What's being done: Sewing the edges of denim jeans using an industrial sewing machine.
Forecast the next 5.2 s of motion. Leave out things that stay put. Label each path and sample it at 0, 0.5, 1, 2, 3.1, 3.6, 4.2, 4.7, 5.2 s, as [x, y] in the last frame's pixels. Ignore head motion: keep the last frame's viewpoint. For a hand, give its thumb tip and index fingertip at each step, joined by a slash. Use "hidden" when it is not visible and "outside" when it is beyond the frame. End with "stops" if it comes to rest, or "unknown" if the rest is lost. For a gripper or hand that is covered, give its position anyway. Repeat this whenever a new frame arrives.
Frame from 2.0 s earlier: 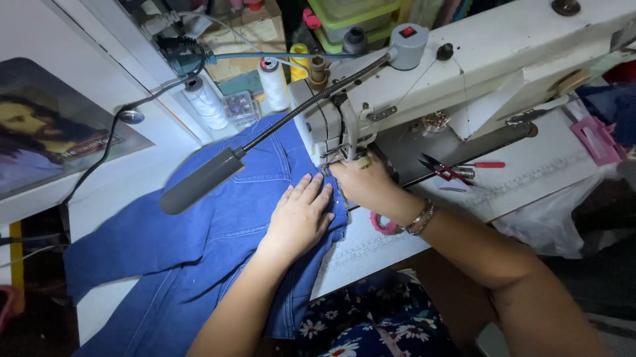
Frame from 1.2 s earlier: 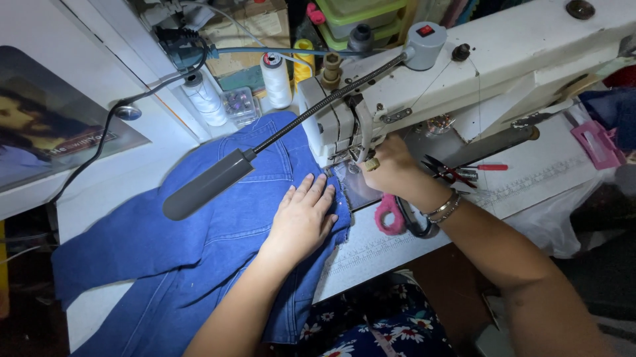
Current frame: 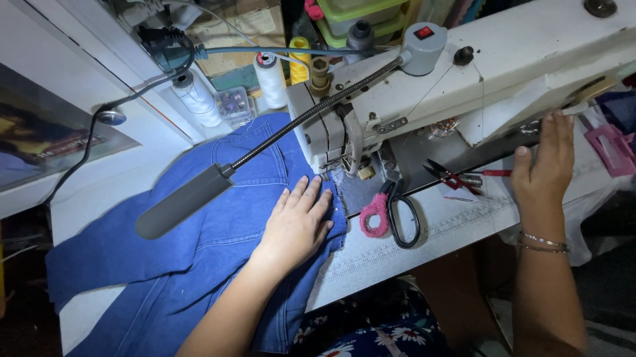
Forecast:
blue denim jeans: [217, 236] [217, 237] [216, 238] [218, 237] [216, 248] [211, 248] [199, 248] [209, 242] [208, 234]
scissors with pink and black handles: [389, 200] [389, 200] [389, 200] [389, 200] [401, 177] [420, 180] stops
left hand: [331, 223]/[329, 190] [331, 223]/[329, 190] [330, 222]/[329, 191] [333, 220]/[330, 189] [334, 264]/[325, 230] [307, 312]/[287, 281] [249, 260]/[256, 251] [328, 230]/[328, 213] [327, 232]/[327, 209]
right hand: [525, 147]/[549, 116] [528, 146]/[548, 118] [532, 143]/[527, 133] [534, 143]/[544, 120] [388, 228]/[384, 203] [367, 205]/[334, 202] [347, 203]/[320, 199] [346, 236]/[333, 233] [355, 211]/[333, 199]

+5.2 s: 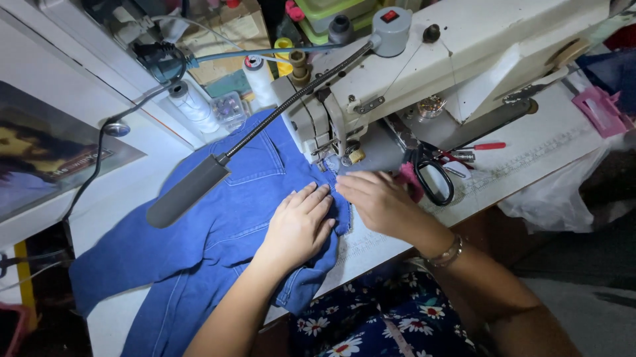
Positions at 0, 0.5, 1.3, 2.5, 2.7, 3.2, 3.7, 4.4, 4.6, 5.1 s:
left hand: [333, 221]/[331, 199] [331, 220]/[330, 198] [323, 209]/[324, 188] [323, 205]/[323, 185] [323, 207]/[322, 185] [333, 226]/[322, 206] [301, 229]/[303, 221] [276, 201]/[284, 210] [314, 221]/[287, 192] [310, 203]/[311, 203]
right hand: [357, 197]/[336, 189] [352, 199]/[334, 190] [346, 195]/[330, 183] [348, 179]/[348, 179] [359, 172]/[359, 172] [429, 115]/[435, 120] [340, 190]/[326, 184] [314, 192]/[315, 187] [310, 188]/[318, 187] [328, 199]/[324, 201]

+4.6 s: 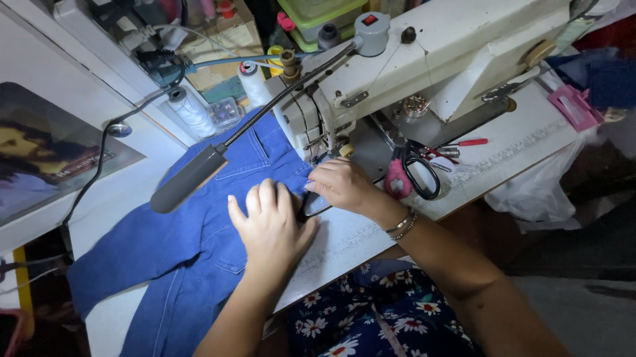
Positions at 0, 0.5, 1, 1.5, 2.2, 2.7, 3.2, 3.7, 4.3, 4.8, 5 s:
left hand: [308, 216]/[282, 188] [304, 197]/[305, 197] [309, 218]/[316, 201] [314, 214]/[314, 208] [288, 196]/[292, 193] [305, 208]/[309, 212] [310, 206]/[311, 201] [313, 203]/[315, 206] [312, 205]/[316, 206] [318, 209]/[320, 207] [323, 207]/[322, 207]
right hand: [304, 184]/[311, 184] [321, 196]/[317, 198] [340, 210]/[331, 188] [339, 200]/[333, 192] [315, 216]/[304, 205] [326, 179]/[321, 178] [346, 188]/[330, 194] [349, 191]/[327, 198] [348, 195]/[330, 199] [349, 195]/[330, 200] [343, 190]/[327, 188]

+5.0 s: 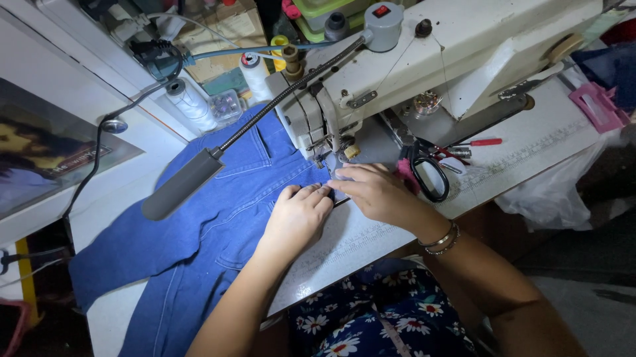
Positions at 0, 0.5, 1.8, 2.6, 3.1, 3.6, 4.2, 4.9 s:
blue denim jeans: [214, 222] [214, 220] [213, 226] [177, 237] [187, 217] stops
left hand: [328, 207]/[327, 208] [331, 207]/[328, 208] [316, 220]/[307, 186] [254, 216]/[217, 205] [314, 188]/[287, 163] [303, 189]/[303, 174] [302, 183]/[305, 185] [316, 199]/[318, 199]
right hand: [349, 190]/[332, 187] [348, 191]/[332, 186] [340, 177]/[329, 167] [315, 185]/[323, 184] [321, 175]/[323, 179] [321, 175]/[321, 180] [320, 189]/[319, 191] [343, 204]/[334, 201]

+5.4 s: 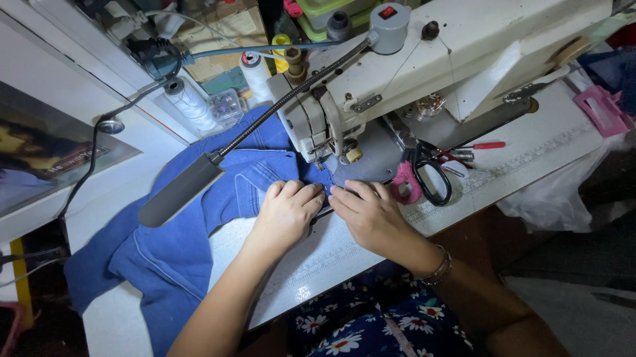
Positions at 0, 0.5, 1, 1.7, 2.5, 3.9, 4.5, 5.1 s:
left hand: [318, 202]/[321, 200] [318, 200]/[323, 195] [314, 187]/[319, 181] [313, 203]/[317, 183] [312, 201]/[318, 186] [307, 187]/[314, 169] [291, 182]/[291, 177] [295, 177]/[293, 180]
right hand: [347, 209]/[331, 201] [345, 205]/[327, 194] [344, 193]/[327, 182] [338, 185]/[330, 176] [333, 183]/[336, 186] [434, 112]/[437, 111] [431, 120]/[432, 119] [322, 173]/[315, 170]

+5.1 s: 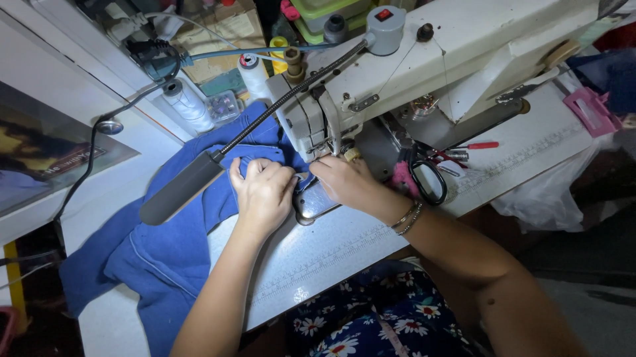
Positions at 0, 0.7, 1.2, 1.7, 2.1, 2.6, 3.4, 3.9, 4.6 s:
left hand: [292, 177]/[291, 181] [313, 184]/[296, 182] [299, 170]/[294, 175] [303, 174]/[295, 169] [312, 183]/[310, 180] [315, 191]/[316, 188] [316, 200]/[315, 184] [319, 203]/[314, 183] [323, 203]/[314, 175]
right hand: [319, 174]/[312, 171] [317, 172]/[310, 169] [319, 169]/[312, 164] [321, 173]/[316, 169] [329, 171]/[322, 171] [340, 170]/[330, 177] [345, 176]/[332, 180] [346, 176]/[330, 179] [386, 174]/[370, 175]

